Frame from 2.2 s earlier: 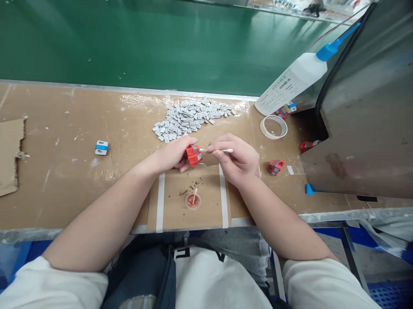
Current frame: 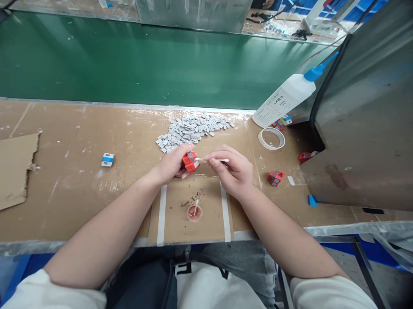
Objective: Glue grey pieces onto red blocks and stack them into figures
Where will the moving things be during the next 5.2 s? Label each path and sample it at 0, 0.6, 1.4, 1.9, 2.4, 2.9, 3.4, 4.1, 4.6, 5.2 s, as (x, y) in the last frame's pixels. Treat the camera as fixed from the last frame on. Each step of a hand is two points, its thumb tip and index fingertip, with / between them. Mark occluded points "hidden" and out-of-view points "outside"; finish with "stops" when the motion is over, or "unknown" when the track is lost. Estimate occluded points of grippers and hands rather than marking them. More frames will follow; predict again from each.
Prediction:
white cotton swab: (212, 160) (217, 159) (216, 159) (213, 160) (214, 159) (215, 160) (221, 156) (223, 156) (225, 156) (220, 156)
left hand: (194, 145)/(188, 168) (196, 146)/(188, 168) (194, 144)/(192, 165) (195, 144)/(192, 166) (195, 144)/(192, 167) (197, 144)/(186, 167) (196, 137)/(190, 163) (193, 138)/(189, 162) stops
right hand: (210, 161)/(202, 162) (214, 160)/(205, 160) (212, 161)/(206, 162) (211, 160)/(204, 162) (210, 161)/(204, 162) (212, 162)/(203, 159) (218, 157)/(208, 157) (221, 158)/(208, 160) (221, 158)/(210, 161) (218, 158)/(208, 163)

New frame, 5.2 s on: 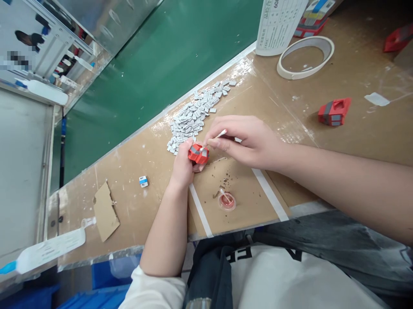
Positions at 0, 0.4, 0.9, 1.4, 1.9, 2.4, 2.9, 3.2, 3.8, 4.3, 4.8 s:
white cotton swab: (214, 139) (214, 140) (214, 143) (211, 140) (222, 118) (212, 129) (211, 134) (212, 137) (225, 112) (231, 122) hidden
left hand: (189, 132)/(199, 156) (190, 133)/(199, 156) (192, 133)/(199, 156) (191, 132)/(200, 157) (188, 131)/(202, 153) (190, 130)/(203, 157) (193, 132)/(204, 161) (194, 133)/(204, 161) (189, 132)/(204, 153) (175, 131)/(203, 154) (181, 133)/(206, 159)
right hand: (208, 145)/(207, 152) (209, 143)/(207, 151) (211, 146)/(205, 153) (203, 141)/(208, 148) (215, 111)/(220, 130) (204, 129)/(211, 137) (200, 138)/(213, 145) (200, 143)/(215, 147) (216, 105)/(228, 125) (220, 128)/(244, 128) (209, 153)/(200, 140)

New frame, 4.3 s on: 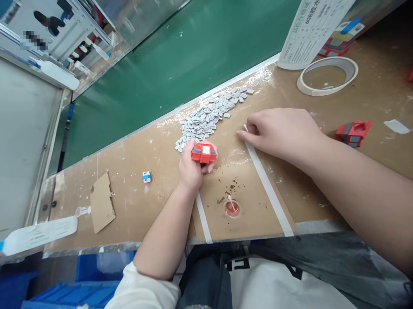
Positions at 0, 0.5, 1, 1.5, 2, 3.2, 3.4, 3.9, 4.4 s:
red block with grey pieces: (204, 153) (208, 155) (208, 158) (204, 156) (206, 153) (203, 147) (212, 155) (304, 88) (365, 86)
left hand: (189, 130)/(214, 157) (195, 133)/(215, 163) (205, 139)/(209, 163) (199, 133)/(216, 160) (194, 132)/(217, 152) (192, 124)/(220, 139) (202, 128)/(231, 141) (209, 129)/(227, 122) (216, 132)/(233, 135)
right hand: (233, 133)/(257, 137) (225, 157)/(217, 143) (226, 167)/(206, 154) (238, 120)/(234, 120) (222, 156)/(213, 137) (263, 110)/(254, 106) (262, 138)/(265, 121) (290, 104)/(299, 95) (353, 94)/(378, 78)

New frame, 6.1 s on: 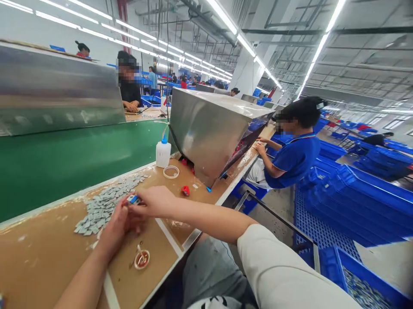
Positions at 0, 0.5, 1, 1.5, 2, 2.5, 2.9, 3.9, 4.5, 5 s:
stacked red, yellow and blue block figure: (134, 201) (121, 216) (115, 217) (113, 217) (119, 216) (99, 222) (101, 221) (113, 216) (109, 212) (118, 206)
stacked red, yellow and blue block figure: hidden hidden hidden (146, 189) (127, 201) (123, 198) (128, 197) (143, 196) (143, 194) (142, 190)
left hand: (130, 203)/(133, 195) (124, 207)/(128, 205) (113, 206)/(125, 211) (108, 204)/(130, 196) (113, 204)/(129, 192) (92, 210)/(112, 205) (96, 213)/(111, 214) (108, 204)/(126, 205) (90, 206)/(117, 200) (106, 203)/(119, 194)
right hand: (127, 211)/(139, 203) (174, 173)/(176, 167) (170, 168)/(173, 162) (141, 183)/(143, 187) (129, 207)/(126, 193) (128, 211)/(119, 192) (127, 213)/(121, 188) (135, 206)/(131, 192) (138, 193)/(135, 198) (145, 182)/(131, 182)

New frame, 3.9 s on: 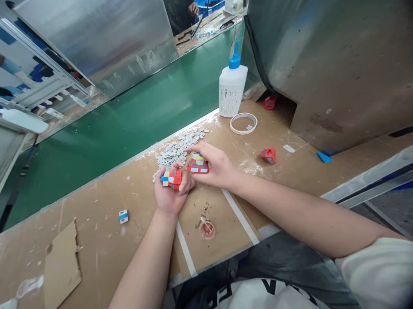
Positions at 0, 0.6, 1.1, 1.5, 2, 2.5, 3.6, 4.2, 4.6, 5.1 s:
stacked red, yellow and blue block figure: (172, 179) (168, 172) (176, 166) (177, 166) (178, 168) (179, 170) (178, 164) (176, 167) (178, 166) (178, 169)
stacked red, yellow and blue block figure: (198, 164) (199, 162) (198, 151) (197, 153) (204, 157) (205, 160) (202, 158) (211, 164) (208, 166) (207, 161)
left hand: (166, 164)/(182, 169) (151, 164)/(172, 162) (164, 163)/(175, 153) (171, 179)/(174, 156) (178, 186)/(179, 156) (180, 188)/(180, 153) (176, 167)/(187, 161) (173, 169)/(187, 163) stops
right hand: (192, 170)/(184, 154) (191, 160)/(191, 162) (199, 143)/(185, 139) (201, 146)/(182, 148) (209, 136)/(187, 149) (209, 137)/(193, 151) (207, 141)/(190, 148) (214, 128)/(203, 162) (206, 132)/(201, 166) (211, 129)/(202, 156)

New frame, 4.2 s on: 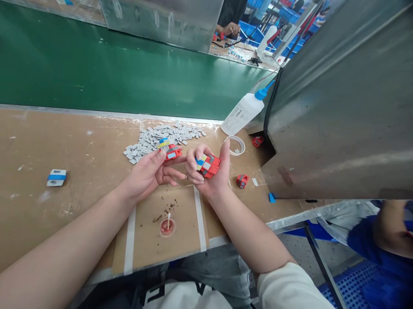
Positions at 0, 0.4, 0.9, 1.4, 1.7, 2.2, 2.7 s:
stacked red, yellow and blue block figure: (170, 150) (171, 151) (169, 154) (146, 153) (166, 157) (168, 108) (184, 76)
stacked red, yellow and blue block figure: (208, 165) (203, 166) (203, 160) (193, 155) (181, 167) (182, 115) (190, 79)
left hand: (168, 151)/(181, 152) (168, 150)/(182, 153) (169, 148)/(178, 153) (151, 144)/(164, 148) (168, 153)/(171, 152) (186, 117)/(178, 112) (190, 87)/(187, 78)
right hand: (229, 135)/(201, 159) (221, 134)/(194, 162) (226, 134)/(199, 154) (184, 159)/(186, 139) (171, 181)/(178, 148) (197, 156)/(213, 129) (176, 166)/(170, 158)

